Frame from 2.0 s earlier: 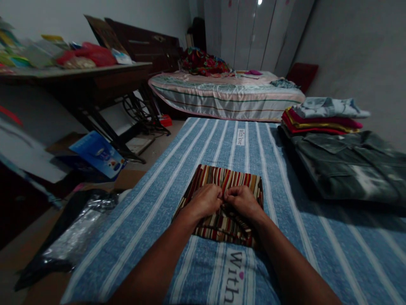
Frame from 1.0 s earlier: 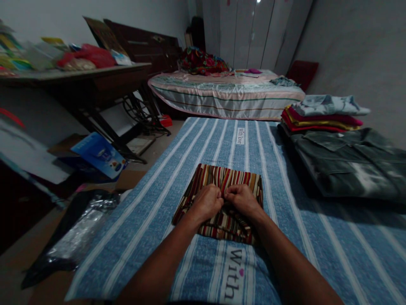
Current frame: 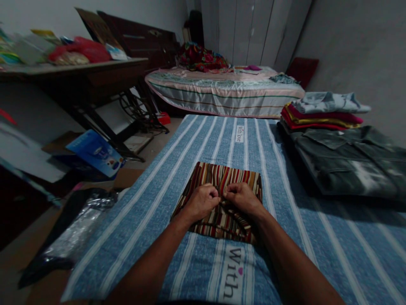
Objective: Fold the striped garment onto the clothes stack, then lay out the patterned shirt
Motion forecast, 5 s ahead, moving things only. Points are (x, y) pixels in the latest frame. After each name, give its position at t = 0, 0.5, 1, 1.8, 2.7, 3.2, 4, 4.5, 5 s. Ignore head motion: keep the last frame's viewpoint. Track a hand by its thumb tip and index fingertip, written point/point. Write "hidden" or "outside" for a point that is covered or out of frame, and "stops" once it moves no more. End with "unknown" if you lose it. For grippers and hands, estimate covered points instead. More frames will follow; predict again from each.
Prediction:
right hand: (225, 195)/(226, 200) (226, 204)/(225, 202) (226, 202)/(224, 204) (225, 204)/(223, 204) (225, 201)/(223, 203) stops

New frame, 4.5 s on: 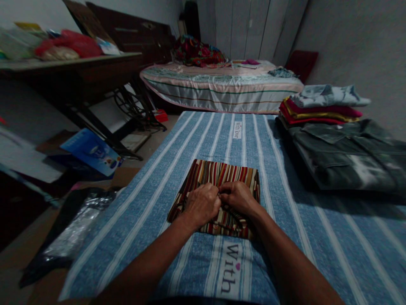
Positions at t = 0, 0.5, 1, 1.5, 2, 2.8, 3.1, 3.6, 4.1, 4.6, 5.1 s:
left hand: (215, 197)/(215, 198) (215, 196)/(215, 196) (214, 196)/(213, 196) (210, 195)/(212, 200) (213, 194)/(216, 195) (215, 198)/(214, 205) (214, 201)/(214, 205) (211, 186)/(208, 184) (218, 176)/(220, 175) (223, 169)/(222, 175) (222, 168)/(221, 173)
right hand: (222, 197)/(217, 198) (222, 197)/(217, 197) (222, 196)/(217, 196) (221, 196)/(217, 196) (221, 197)/(217, 197) (224, 197)/(229, 201) (240, 183)/(247, 184) (228, 194)/(235, 196) (220, 206)/(223, 209) (218, 210)/(220, 214) (230, 168)/(227, 171)

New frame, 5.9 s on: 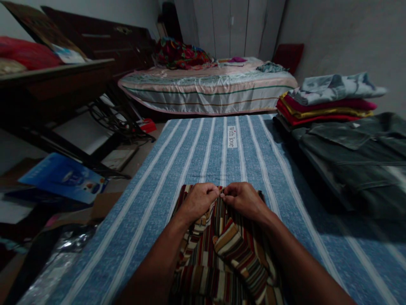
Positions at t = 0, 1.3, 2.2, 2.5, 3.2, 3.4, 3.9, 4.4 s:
left hand: (219, 191)/(218, 201) (219, 194)/(220, 203) (223, 198)/(222, 200) (226, 201)/(224, 202) (219, 195)/(224, 198) stops

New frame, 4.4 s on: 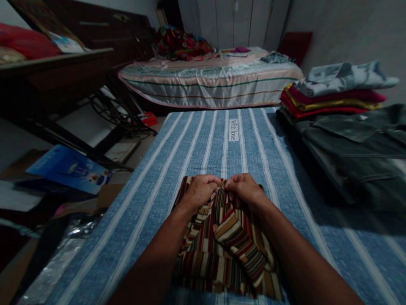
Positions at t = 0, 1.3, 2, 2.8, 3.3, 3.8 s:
right hand: (225, 187)/(227, 191) (226, 188)/(227, 192) (226, 186)/(223, 181) (228, 188)/(225, 188) stops

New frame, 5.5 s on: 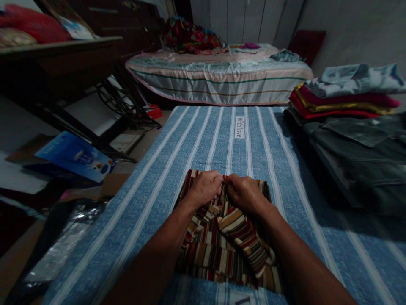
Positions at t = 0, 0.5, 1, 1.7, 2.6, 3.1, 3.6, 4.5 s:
left hand: (221, 180)/(223, 189) (224, 184)/(233, 184) (225, 183)/(227, 186) (224, 184)/(227, 187) (223, 183)/(225, 186) (226, 187)/(230, 187) (225, 190)/(229, 187) (224, 190)/(230, 188)
right hand: (231, 186)/(226, 183) (232, 186)/(228, 189) (235, 187)/(228, 192) (234, 189)/(234, 196) (234, 190)/(232, 196) (233, 194)/(226, 197) (233, 195)/(223, 195) (231, 189)/(235, 199)

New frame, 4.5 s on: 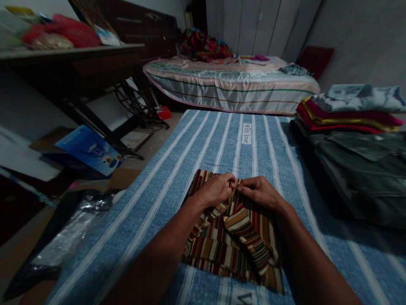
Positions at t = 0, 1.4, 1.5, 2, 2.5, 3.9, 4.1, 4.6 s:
brown and red striped shirt: (230, 223) (227, 224) (226, 224) (223, 225) (223, 226) (223, 224) (222, 224) (224, 222)
left hand: (231, 190)/(236, 189) (221, 208)/(220, 200) (219, 214)/(218, 202) (212, 225)/(223, 223) (213, 229)/(222, 228) (209, 250)/(220, 244) (210, 250)/(219, 248) (213, 210)/(217, 216)
right hand: (238, 190)/(240, 199) (243, 207)/(245, 206) (243, 215)/(244, 210) (246, 240)/(236, 233) (241, 243)/(236, 235) (230, 263)/(229, 240) (223, 262)/(219, 240) (214, 270)/(213, 231)

